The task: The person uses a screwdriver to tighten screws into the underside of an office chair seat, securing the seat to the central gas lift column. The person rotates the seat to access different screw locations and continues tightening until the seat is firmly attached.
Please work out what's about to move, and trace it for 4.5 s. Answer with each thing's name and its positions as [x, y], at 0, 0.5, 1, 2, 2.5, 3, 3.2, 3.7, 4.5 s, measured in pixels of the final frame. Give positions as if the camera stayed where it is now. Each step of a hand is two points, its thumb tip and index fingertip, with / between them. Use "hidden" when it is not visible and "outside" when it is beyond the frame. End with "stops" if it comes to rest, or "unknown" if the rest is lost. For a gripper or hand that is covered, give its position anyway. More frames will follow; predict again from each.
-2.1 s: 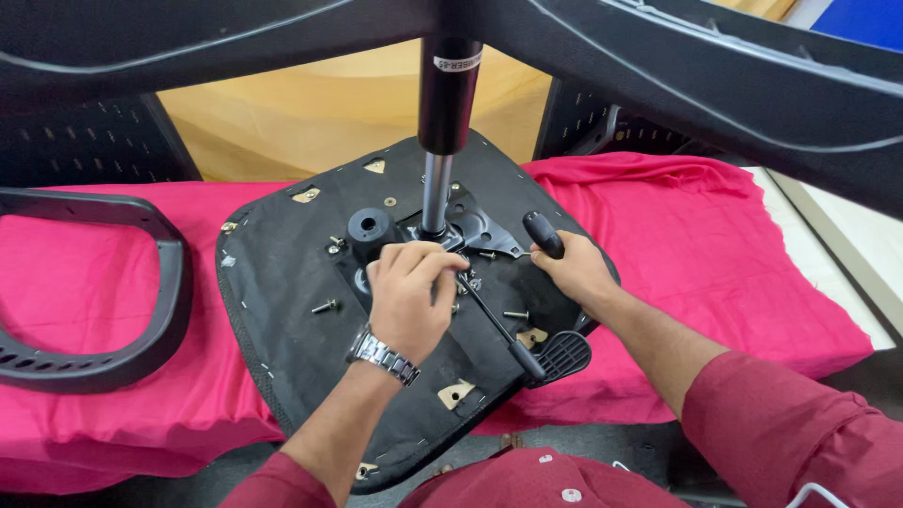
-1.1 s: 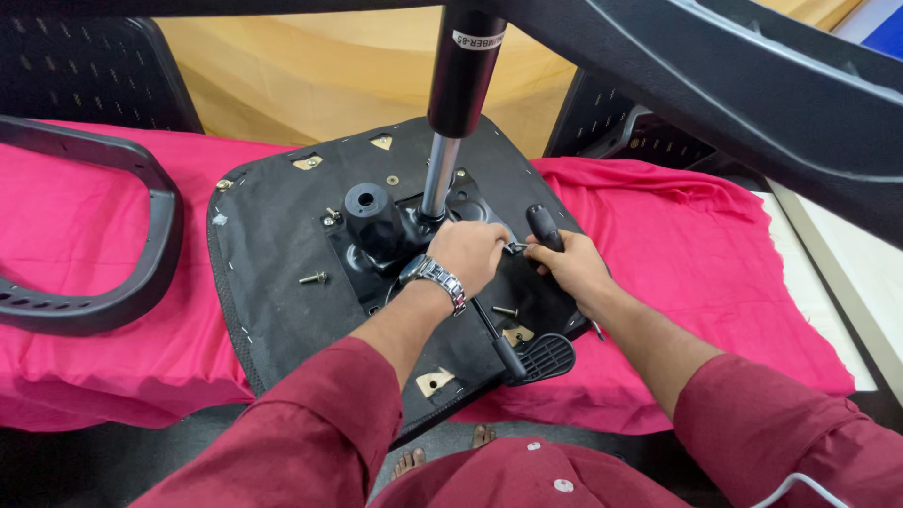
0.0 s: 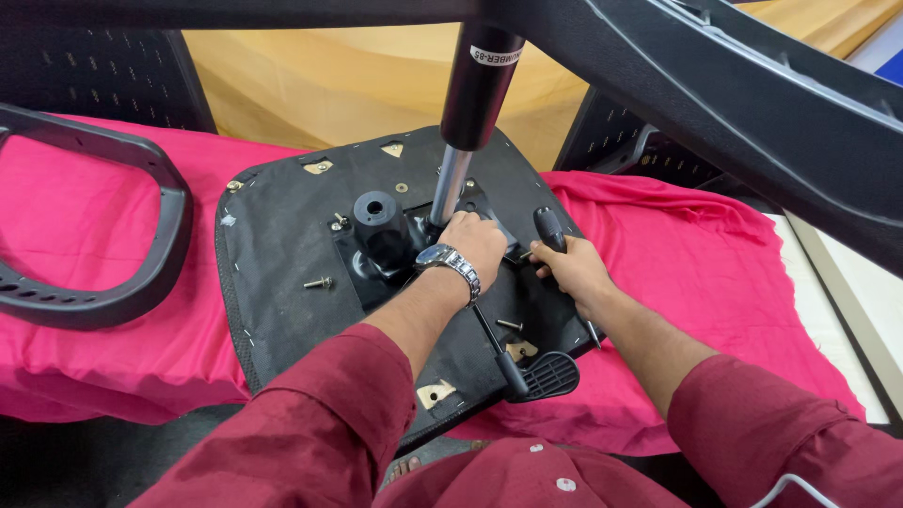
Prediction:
black-handled screwdriver: [562, 257] [563, 259] [556, 259] [564, 245] [582, 210] [573, 207] [571, 206] [558, 206] [549, 208]
left hand: [489, 254]/[490, 253] [482, 247]/[484, 247] [485, 249]/[489, 245] [517, 259]/[509, 251] [517, 257]/[518, 253] [517, 257]/[518, 253] [515, 259]/[519, 254] [520, 253]/[517, 261] [519, 251]/[519, 252]
right hand: [532, 246]/[533, 257] [535, 248]/[534, 258] [522, 250]/[524, 255] [543, 225]/[541, 230] [574, 192]/[580, 187] [567, 189]/[572, 186] [561, 189]/[569, 184] [544, 211]/[557, 185] [531, 214]/[535, 201]

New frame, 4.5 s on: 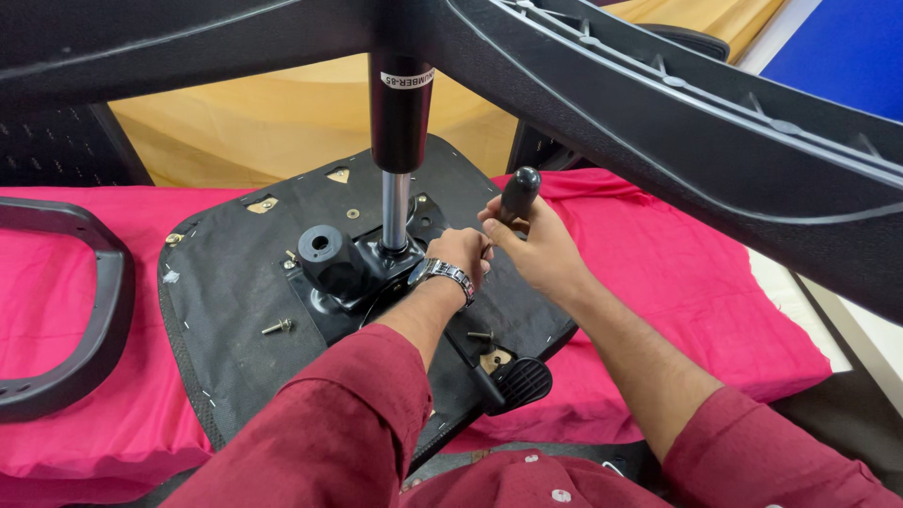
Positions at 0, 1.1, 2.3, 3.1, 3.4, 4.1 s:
black-handled screwdriver: [505, 217] [521, 217] [525, 215] [513, 219] [496, 220] [502, 228]
left hand: [484, 261]/[485, 262] [484, 268]/[486, 257] [461, 257]/[471, 258] [474, 263]/[475, 261] [479, 264]/[477, 262] [481, 268]/[478, 261]
right hand: [488, 225]/[490, 212] [509, 217]/[509, 210] [514, 222]/[515, 206] [502, 226]/[506, 210] [482, 227]/[487, 209] [482, 236]/[493, 221]

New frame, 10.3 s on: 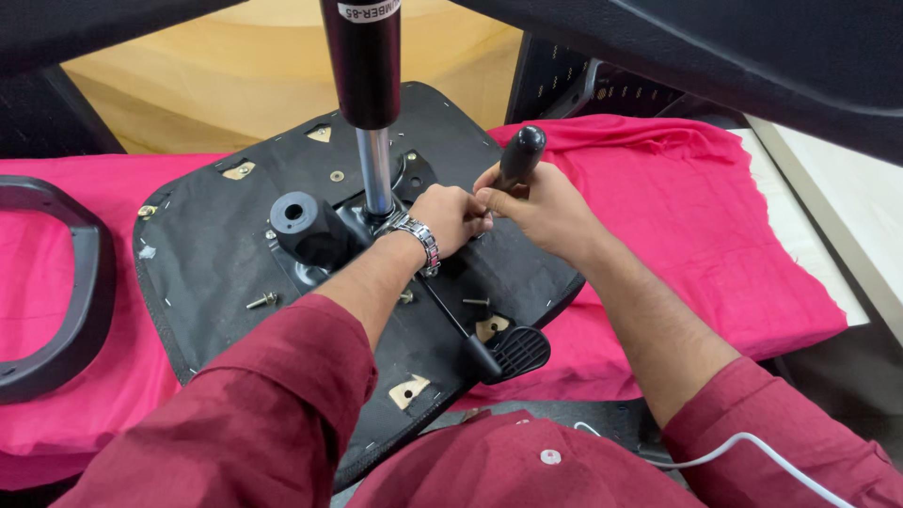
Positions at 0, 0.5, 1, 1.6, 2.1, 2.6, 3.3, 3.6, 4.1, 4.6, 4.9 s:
black-handled screwdriver: [504, 182] [497, 182] [495, 183] [486, 187] [481, 185] [492, 180] [481, 179] [478, 180] [493, 175] stops
right hand: [480, 200]/[478, 196] [472, 201]/[482, 185] [480, 200]/[482, 173] [464, 204]/[478, 180] [464, 205]/[463, 178] [471, 198]/[488, 177] [469, 195]/[473, 169] [461, 204]/[471, 176] [476, 194]/[484, 176] [473, 195]/[491, 168] [465, 193]/[477, 175]

